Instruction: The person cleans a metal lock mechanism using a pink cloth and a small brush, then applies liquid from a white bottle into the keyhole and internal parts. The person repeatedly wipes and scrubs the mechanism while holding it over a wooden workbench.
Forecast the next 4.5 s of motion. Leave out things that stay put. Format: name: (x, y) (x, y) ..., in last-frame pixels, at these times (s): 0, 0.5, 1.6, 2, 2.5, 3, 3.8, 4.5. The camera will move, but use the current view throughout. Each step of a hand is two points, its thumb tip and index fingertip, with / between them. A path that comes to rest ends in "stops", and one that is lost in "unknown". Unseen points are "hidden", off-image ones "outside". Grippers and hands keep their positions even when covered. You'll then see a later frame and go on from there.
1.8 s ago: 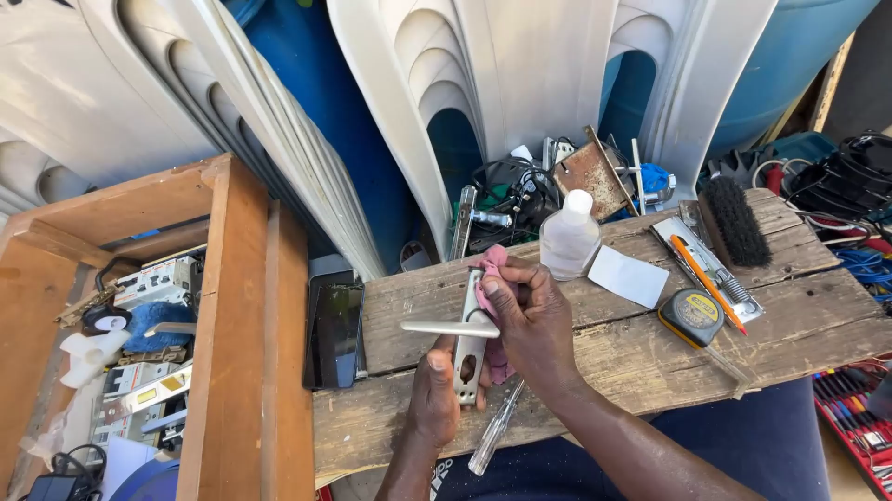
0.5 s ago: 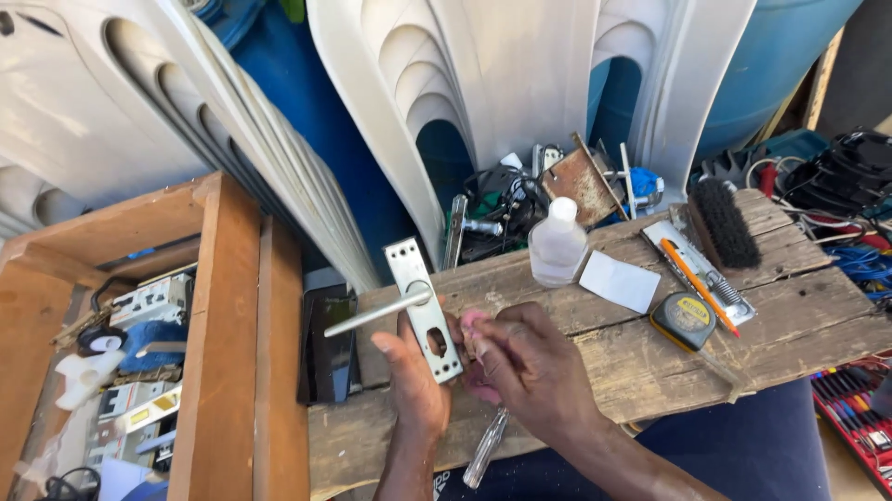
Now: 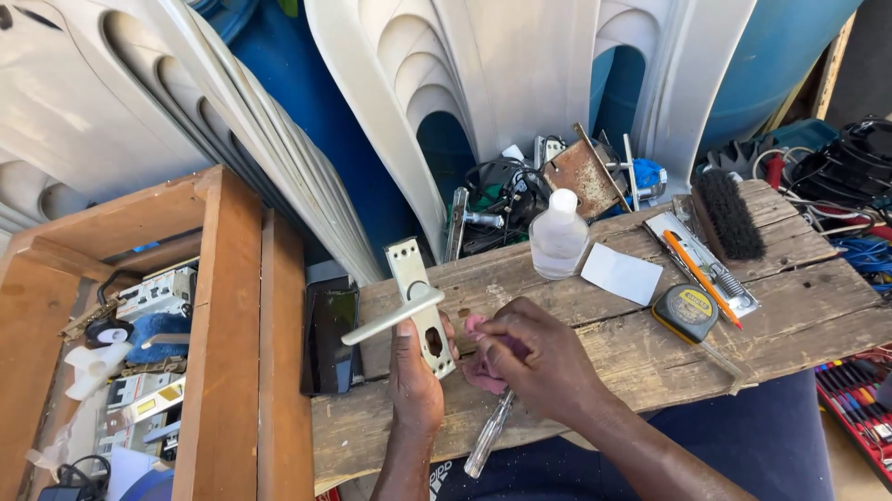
silver door handle with long lever: (420, 308) (415, 303) (422, 300) (424, 295) (436, 278) (427, 286) (417, 298) (421, 300)
left hand: (404, 324)/(440, 302) (433, 333)/(405, 314) (461, 322)/(451, 325) (465, 323)/(452, 327) (477, 305)/(460, 315) (467, 315)/(454, 315) (455, 328)/(442, 329) (455, 332)/(445, 332)
right hand: (481, 339)/(478, 333) (497, 324)/(490, 319) (472, 354)/(475, 335) (490, 330)/(513, 256) (502, 321)/(519, 324) (482, 350)/(487, 355) (500, 330)/(519, 322) (503, 322)/(508, 268)

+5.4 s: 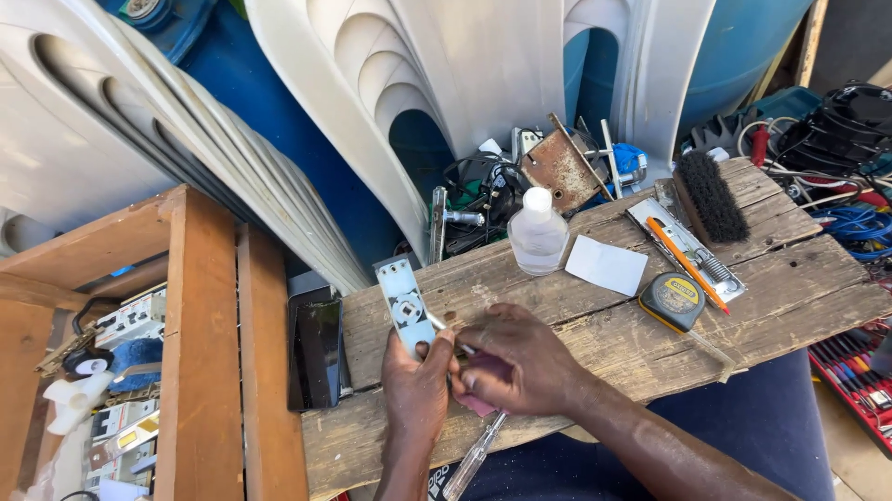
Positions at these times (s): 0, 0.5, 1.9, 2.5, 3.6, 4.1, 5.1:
silver door handle with long lever: (407, 308) (412, 316) (368, 323) (383, 328) (442, 349) (434, 347) (397, 330)
pink cloth: (481, 390) (481, 390) (471, 371) (548, 313) (584, 329) stops
clear-handled screwdriver: (475, 455) (475, 455) (453, 473) (509, 362) (530, 383) stops
metal coil spring: (711, 266) (711, 266) (711, 266) (711, 266) (616, 266) (533, 336) (527, 360)
left hand: (448, 335)/(439, 326) (451, 346)/(436, 338) (414, 346)/(402, 346) (427, 356)/(410, 336) (482, 384)/(465, 366) (475, 382)/(457, 363) (440, 360)/(425, 367)
right hand: (468, 375)/(451, 350) (470, 350)/(468, 289) (478, 474)/(458, 442) (551, 357)/(536, 337) (621, 288)/(624, 263) (546, 341)/(514, 312) (507, 360)/(495, 305)

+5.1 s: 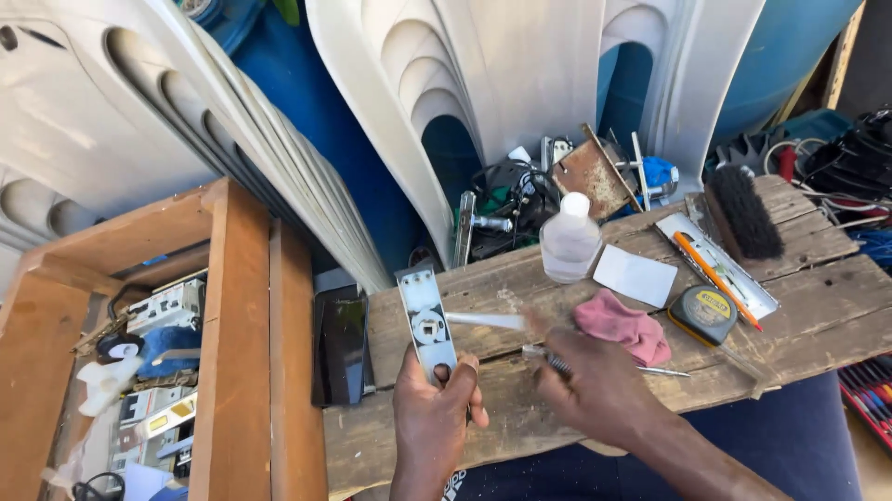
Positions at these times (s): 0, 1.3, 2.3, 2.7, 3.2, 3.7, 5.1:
silver door handle with long lever: (428, 326) (430, 330) (429, 325) (428, 322) (426, 311) (433, 316) (446, 321)
metal coil spring: (556, 363) (558, 355) (567, 358) (562, 417) (542, 457) (565, 402) (551, 382)
left hand: (470, 358)/(455, 364) (470, 362)/(456, 369) (469, 360)/(455, 371) (469, 353)/(453, 360) (469, 346)/(446, 355) (472, 352)/(457, 351) (485, 348)/(473, 352)
right hand: (537, 362)/(525, 306) (546, 359)/(521, 287) (553, 364)/(518, 312) (546, 432)/(524, 451) (536, 473)/(512, 492) (539, 413)/(519, 428) (537, 379)/(508, 323)

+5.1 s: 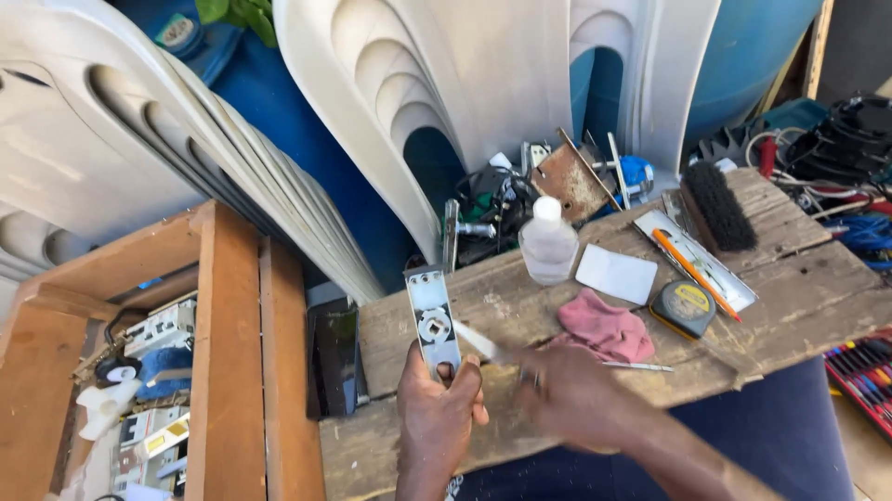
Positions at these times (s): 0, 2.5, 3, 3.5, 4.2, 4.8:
silver door handle with long lever: (433, 324) (175, 308) (172, 323) (166, 336) stops
metal coil spring: (535, 379) hidden hidden (505, 399) (568, 322) (567, 328)
left hand: (472, 349)/(461, 353) (176, 317)/(163, 326) (186, 368)/(167, 373) (109, 356)/(101, 339) (479, 218)/(485, 235) (517, 274)/(514, 223)

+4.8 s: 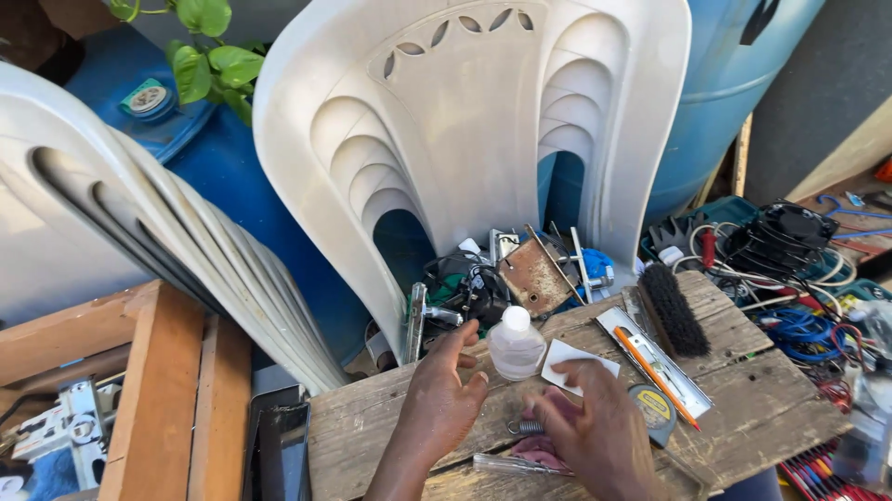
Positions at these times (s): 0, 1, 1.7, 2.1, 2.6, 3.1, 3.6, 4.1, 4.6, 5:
clear bottle with white cap: (516, 345) (607, 321) stops
rusty lock case: (538, 274) (538, 274) (538, 274) (536, 276) (541, 278) (570, 238) (549, 356) (534, 368) (521, 380) (521, 380)
chrome door handle with rusty hub: (418, 320) (418, 320) (418, 320) (418, 320) (418, 320) (418, 320) (411, 314) (422, 305) (409, 374) (390, 446)
left hand: (480, 377)/(477, 322) (736, 479)/(772, 447) (504, 394)/(517, 366) (453, 360)/(451, 341) (440, 380)/(441, 359) (432, 388)/(434, 369) (420, 334)/(408, 332) (419, 317)/(413, 313) (413, 399)/(406, 397) (402, 499)/(415, 461)
right hand: (524, 405)/(541, 375) (587, 344)/(626, 315) (641, 300)/(650, 234) (516, 244)/(516, 215) (525, 237)/(516, 230) (554, 194)/(539, 189) (507, 323)/(467, 310) (471, 382)/(454, 389) (440, 412)/(429, 374) (431, 431)/(429, 414)

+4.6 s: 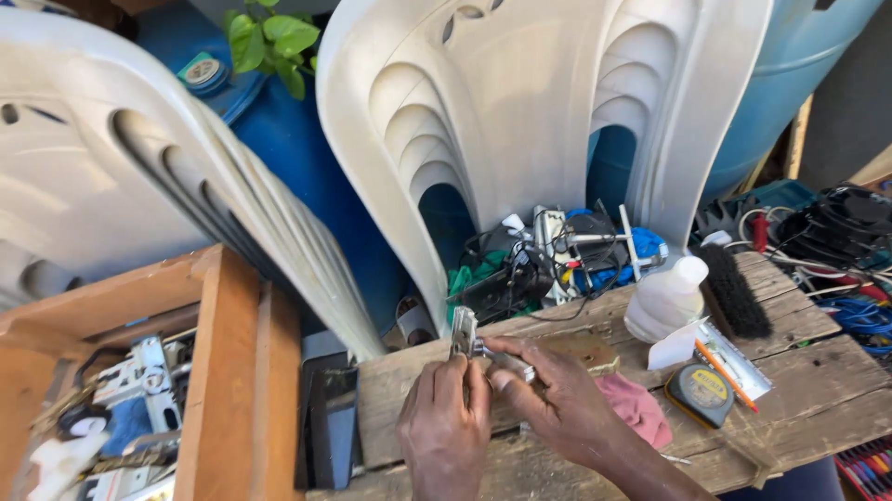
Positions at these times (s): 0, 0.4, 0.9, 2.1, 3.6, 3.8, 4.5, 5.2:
chrome door handle with rusty hub: (464, 341) (442, 411) (406, 428) (403, 426) (410, 424) (410, 423) (415, 422) (406, 424)
left hand: (472, 364)/(466, 361) (461, 457)/(469, 424) (434, 457)/(434, 446) (432, 457)/(430, 456) stops
right hand: (499, 377)/(486, 340) (487, 396)/(483, 380) (460, 473)/(438, 430) (469, 483)/(449, 495) (474, 478)/(465, 403) (485, 482)/(475, 409) (488, 452)/(483, 382) (483, 494)/(470, 408)

